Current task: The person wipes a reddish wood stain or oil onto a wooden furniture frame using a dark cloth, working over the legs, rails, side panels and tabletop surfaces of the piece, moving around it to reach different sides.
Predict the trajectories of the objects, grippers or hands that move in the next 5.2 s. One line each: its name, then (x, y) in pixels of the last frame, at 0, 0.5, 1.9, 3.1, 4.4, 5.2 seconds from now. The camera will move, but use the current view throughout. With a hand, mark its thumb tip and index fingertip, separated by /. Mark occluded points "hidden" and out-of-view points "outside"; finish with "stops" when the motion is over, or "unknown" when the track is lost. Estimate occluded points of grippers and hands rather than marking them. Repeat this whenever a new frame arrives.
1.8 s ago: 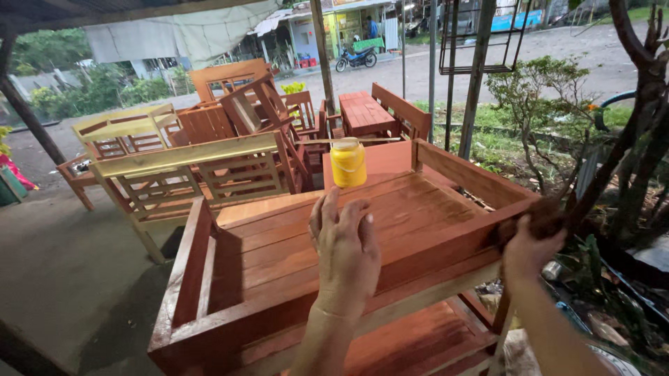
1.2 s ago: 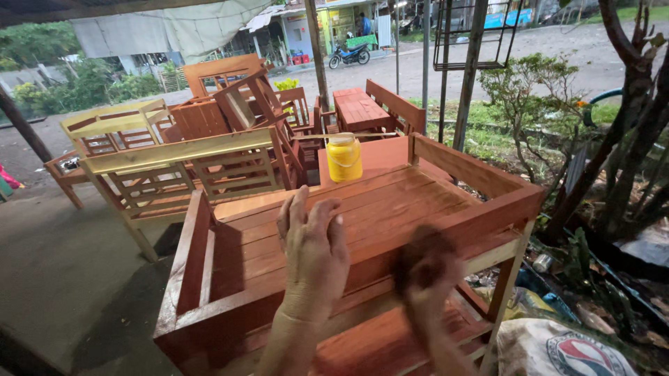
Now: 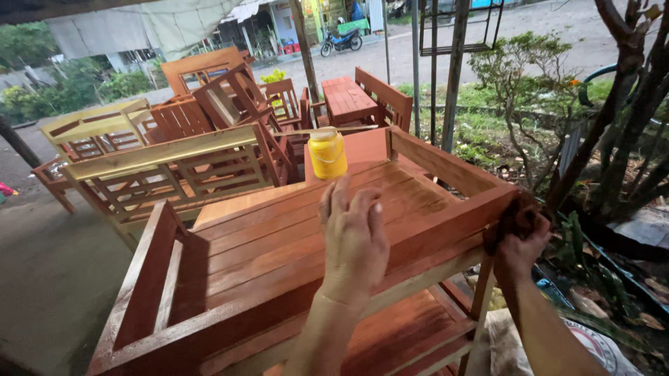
dark brown staining cloth: (514, 219) (513, 232) (514, 238) (511, 306) (518, 316) (520, 336)
left hand: (374, 205)/(376, 192) (392, 204)/(393, 191) (381, 219)/(381, 203) (491, 276)/(488, 248) (507, 336)/(486, 323) (489, 306)/(476, 291)
right hand: (508, 230)/(525, 214) (501, 238)/(522, 222) (500, 233)/(518, 231) (529, 280)/(520, 278) (500, 279)/(496, 251) (500, 294)/(499, 256)

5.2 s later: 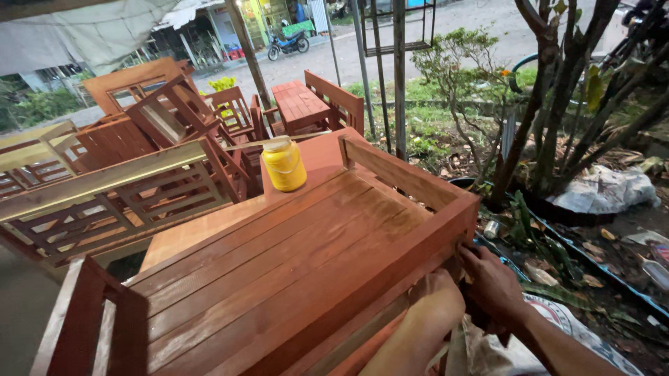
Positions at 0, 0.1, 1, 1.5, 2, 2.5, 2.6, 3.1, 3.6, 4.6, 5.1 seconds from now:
dark brown staining cloth: (487, 321) (486, 321) (498, 311) (489, 312) (474, 292) (487, 316) (492, 321) (459, 285) (475, 308) (453, 306) (413, 334)
left hand: (456, 297)/(442, 284) (456, 299)/(443, 285) (455, 293)/(442, 276) (457, 284)/(443, 273) (442, 276)/(435, 277) (449, 275)/(435, 275) (442, 274)/(434, 273) (453, 290)/(437, 282) (437, 287)/(434, 276) (429, 319)/(411, 302) (376, 345)/(374, 345)
right hand: (464, 283)/(458, 246) (466, 284)/(461, 248) (468, 256)/(457, 236) (461, 268)/(454, 242) (457, 266)/(444, 235) (463, 271)/(457, 247) (469, 270)/(463, 250) (449, 255)/(441, 239) (461, 271)/(451, 248) (428, 250)/(425, 236) (391, 287)/(388, 278)

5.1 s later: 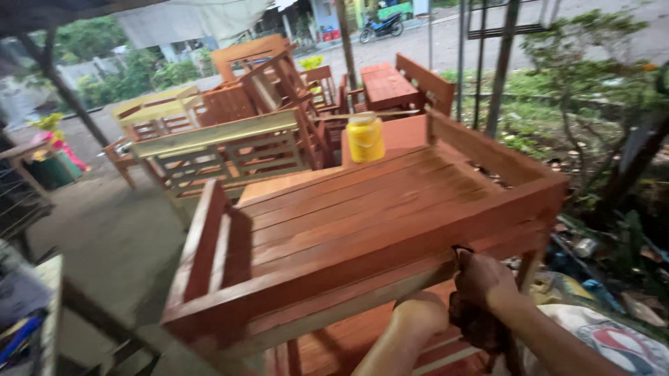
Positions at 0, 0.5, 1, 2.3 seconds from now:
dark brown staining cloth: (480, 324) (386, 356) outside outside
left hand: (437, 323)/(434, 324) (341, 362)/(338, 361) outside (209, 304)/(221, 297)
right hand: (463, 272)/(462, 264) (365, 302)/(366, 292) (264, 337)/(272, 321) (270, 345)/(271, 329)

